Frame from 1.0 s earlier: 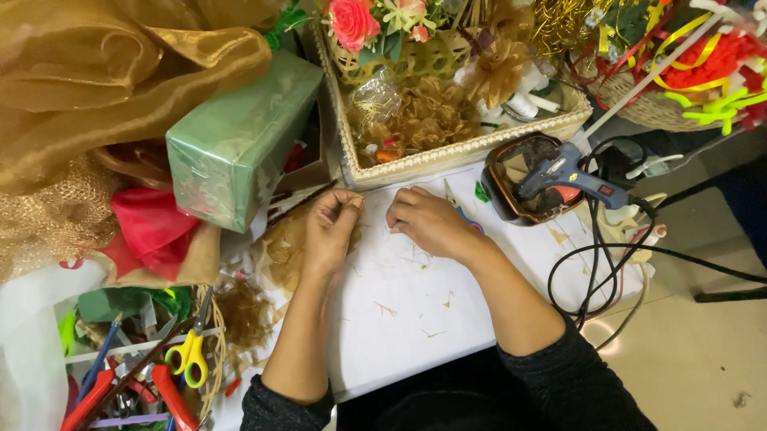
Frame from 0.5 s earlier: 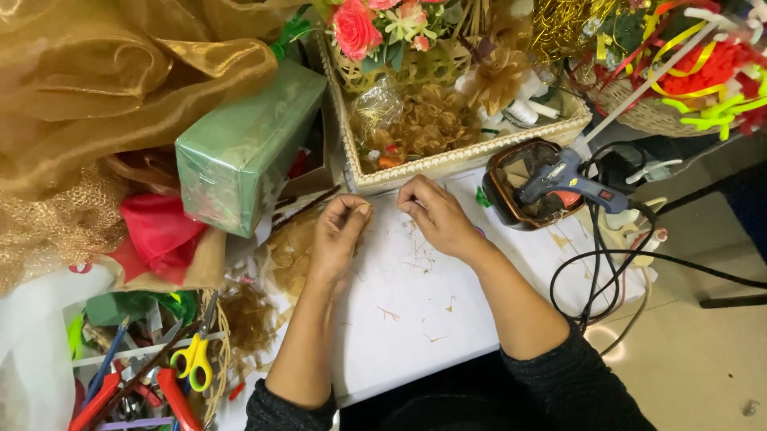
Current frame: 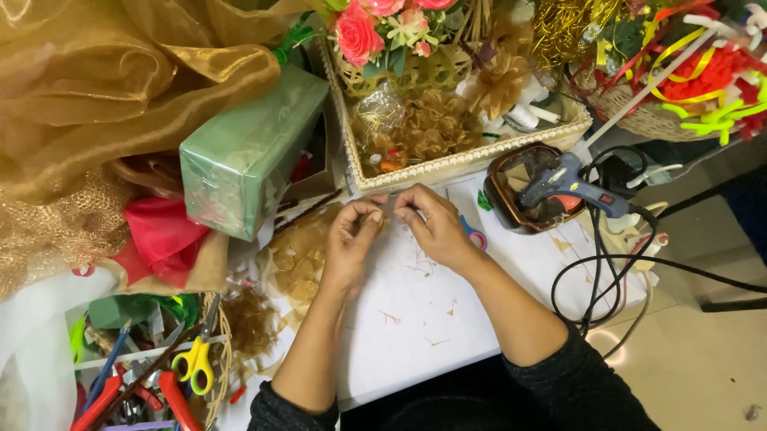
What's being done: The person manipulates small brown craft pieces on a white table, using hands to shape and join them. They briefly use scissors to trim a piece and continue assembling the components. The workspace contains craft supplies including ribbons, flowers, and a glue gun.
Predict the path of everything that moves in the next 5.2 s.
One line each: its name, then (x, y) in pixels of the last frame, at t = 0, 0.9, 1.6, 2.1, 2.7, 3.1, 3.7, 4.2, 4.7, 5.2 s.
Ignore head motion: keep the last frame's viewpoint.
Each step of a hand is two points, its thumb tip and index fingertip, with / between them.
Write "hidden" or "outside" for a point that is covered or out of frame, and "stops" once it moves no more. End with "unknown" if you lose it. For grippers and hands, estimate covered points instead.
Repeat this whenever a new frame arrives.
small sheer golden-brown fabric petal: (380, 215) (383, 218) (373, 212) (385, 220) (388, 222) (392, 220) (396, 218) (388, 225) (384, 238) (388, 230)
left hand: (381, 213)/(382, 211) (375, 220)/(375, 216) (365, 213)/(367, 212) (382, 215)/(383, 213) (392, 218)/(393, 217) (393, 221)/(391, 217) (397, 222)/(397, 216) (386, 215)/(387, 219) (375, 211)/(375, 217) (391, 213)/(391, 216)
right hand: (399, 208)/(398, 209) (399, 218)/(389, 209) (397, 216)/(394, 215) (394, 227)/(390, 224) (393, 219)/(392, 213) (394, 214)/(395, 212) (400, 214)/(397, 213) (393, 220)/(390, 217) (393, 231)/(391, 229) (393, 219)/(394, 216)

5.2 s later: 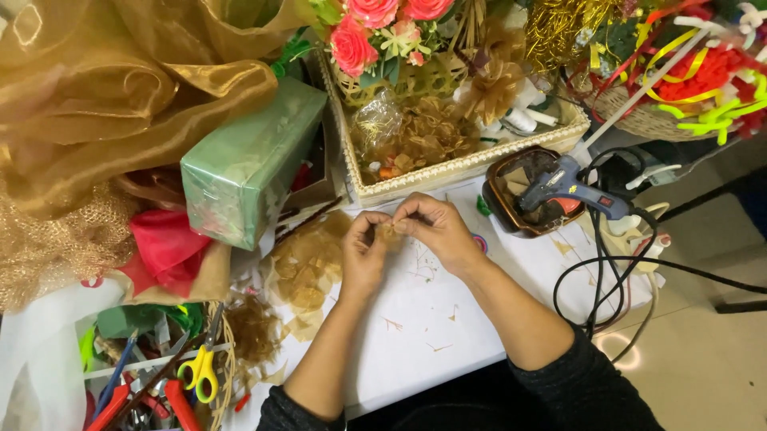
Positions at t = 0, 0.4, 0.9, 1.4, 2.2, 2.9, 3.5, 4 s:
small sheer golden-brown fabric petal: (387, 236) (398, 220) (380, 238) (384, 243) (382, 238) (397, 228) (385, 235) (387, 235)
left hand: (390, 219)/(391, 221) (407, 236)/(409, 243) (373, 219)/(373, 221) (396, 231)/(395, 233) (374, 221)/(375, 225) (406, 234)/(406, 237) (376, 223)/(378, 226) (403, 232)/(401, 232)
right hand: (392, 224)/(393, 222) (404, 207)/(401, 206) (390, 237)/(390, 240) (389, 231)/(391, 230) (392, 229)/(389, 232) (400, 215)/(397, 215) (396, 227)/(389, 229) (396, 220)/(393, 220)

